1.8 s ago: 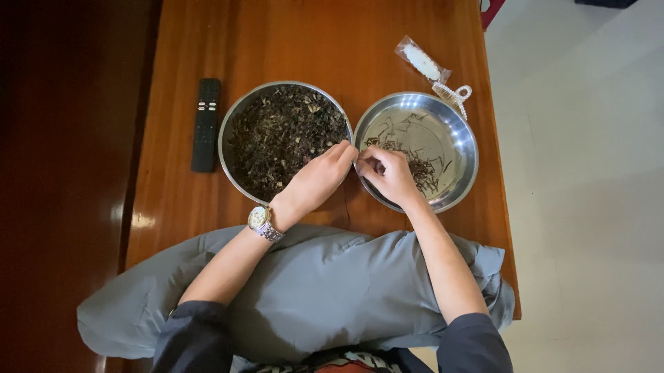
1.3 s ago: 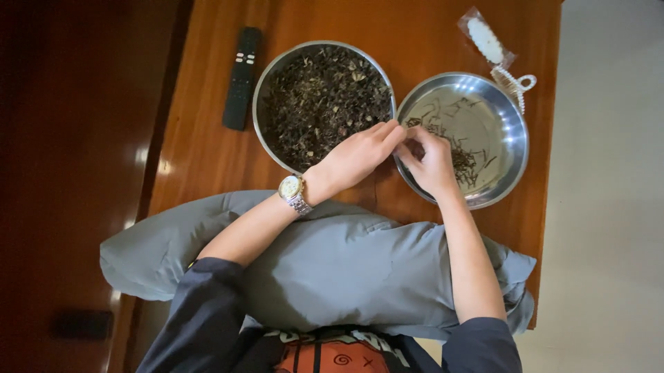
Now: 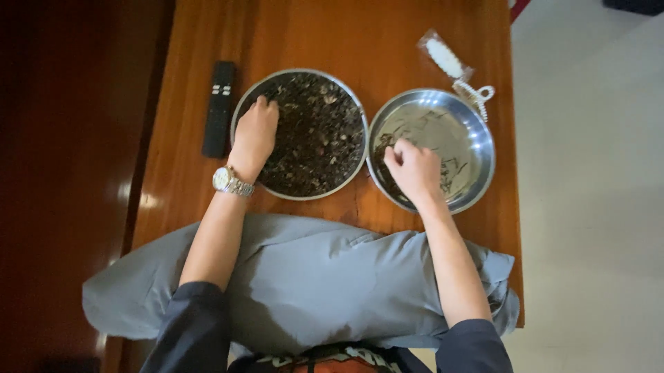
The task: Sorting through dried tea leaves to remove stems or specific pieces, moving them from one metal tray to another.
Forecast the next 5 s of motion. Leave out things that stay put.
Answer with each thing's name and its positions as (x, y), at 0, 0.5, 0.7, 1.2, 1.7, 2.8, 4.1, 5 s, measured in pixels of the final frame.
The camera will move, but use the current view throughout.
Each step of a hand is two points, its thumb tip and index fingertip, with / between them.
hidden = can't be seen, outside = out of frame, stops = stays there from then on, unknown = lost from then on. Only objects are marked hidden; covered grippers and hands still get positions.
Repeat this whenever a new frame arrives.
dried tea stem: hidden hidden hidden (283, 90) (284, 87) (371, 154) hidden hidden
left hand: (268, 126)/(270, 116) (276, 126)/(268, 122) (282, 121)/(273, 118) (280, 112)/(280, 114) (284, 109)/(281, 110) (367, 168)/(363, 156) (281, 133)/(294, 130) (278, 128)/(292, 130)
right hand: (383, 152)/(395, 163) (384, 151)/(398, 164) (383, 151)/(397, 163) (384, 151)/(395, 163) (382, 151)/(394, 163) (371, 167)/(375, 160) (388, 145)/(387, 150) (386, 146)/(385, 150)

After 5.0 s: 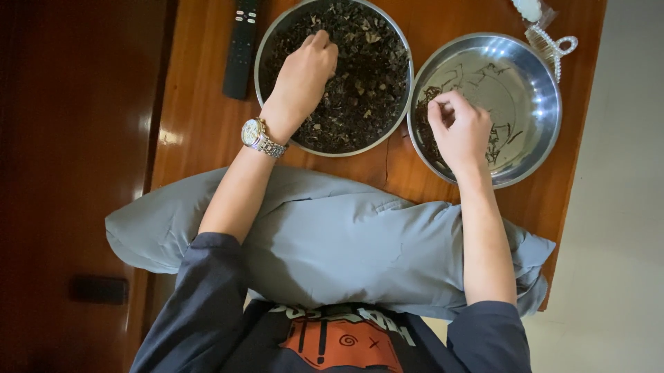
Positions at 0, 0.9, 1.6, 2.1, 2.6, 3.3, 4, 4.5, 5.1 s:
dried tea stem: hidden hidden hidden (365, 51) (410, 104) (427, 105) hidden hidden hidden
left hand: (309, 67)/(326, 71) (333, 76)/(336, 91) (332, 75)/(335, 82) (346, 84)/(350, 82) (389, 107)/(398, 101) (379, 101)/(390, 102) (401, 115)/(410, 117) (372, 86)/(362, 77) (359, 114)/(368, 87)
right hand: (433, 101)/(431, 105) (432, 100)/(430, 104) (426, 105)/(428, 108) (416, 109)/(418, 109) (406, 114)/(409, 109) (428, 106)/(429, 107) (407, 118)/(412, 112) (446, 98)/(449, 113) (434, 101)/(442, 121)

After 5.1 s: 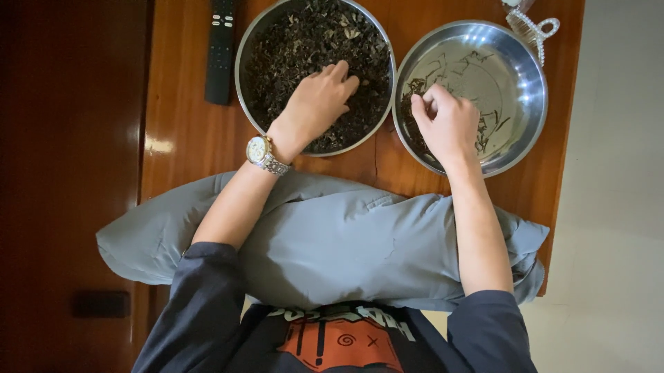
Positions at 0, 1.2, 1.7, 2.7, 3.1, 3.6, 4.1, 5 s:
dried tea stem: hidden hidden hidden hidden hidden hidden (366, 58) (401, 103)
left hand: (344, 112)/(350, 84) (340, 103)/(363, 95) (352, 93)/(352, 94) (322, 87)/(335, 87) (330, 90)/(343, 82) (336, 86)/(335, 78) (364, 88)/(360, 80) (395, 105)/(388, 105)
right hand: (417, 94)/(426, 113) (413, 97)/(422, 113) (412, 97)/(422, 113) (410, 99)/(414, 110) (408, 104)/(416, 108) (404, 105)/(408, 109) (397, 105)/(395, 103) (399, 106)/(399, 108)

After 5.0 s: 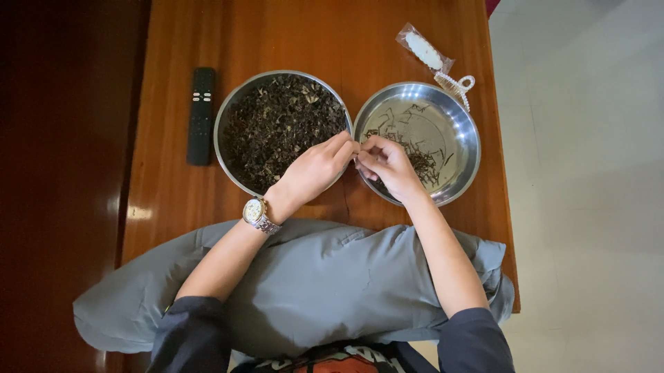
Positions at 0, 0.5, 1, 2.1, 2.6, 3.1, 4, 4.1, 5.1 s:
dried tea stem: (358, 151) (371, 142) hidden hidden hidden hidden hidden hidden hidden
left hand: (352, 153)/(346, 154) (301, 131)/(299, 138) (320, 165)/(316, 138) (310, 136)/(306, 139) (296, 162)/(307, 155) (290, 159)/(306, 157) (307, 155)/(313, 152) (304, 153)/(308, 152) (294, 146)/(305, 137)
right hand: (358, 154)/(358, 156) (373, 143)/(374, 147) (374, 145)/(372, 147) (369, 146)/(370, 150) stops

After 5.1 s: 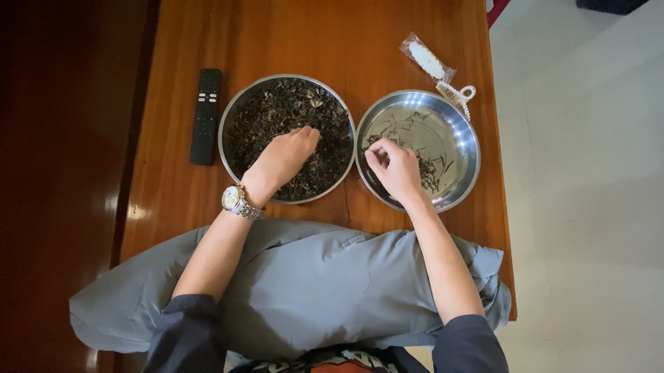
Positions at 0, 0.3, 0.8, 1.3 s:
dried tea stem: hidden (319, 128) (325, 124) (355, 156)
left hand: (297, 149)/(308, 140) (296, 148)/(311, 136) (307, 137)/(318, 134) (346, 157)/(351, 159)
right hand: (367, 154)/(369, 156) (367, 154)/(368, 157) (365, 155)/(365, 156) (355, 164)/(352, 162)

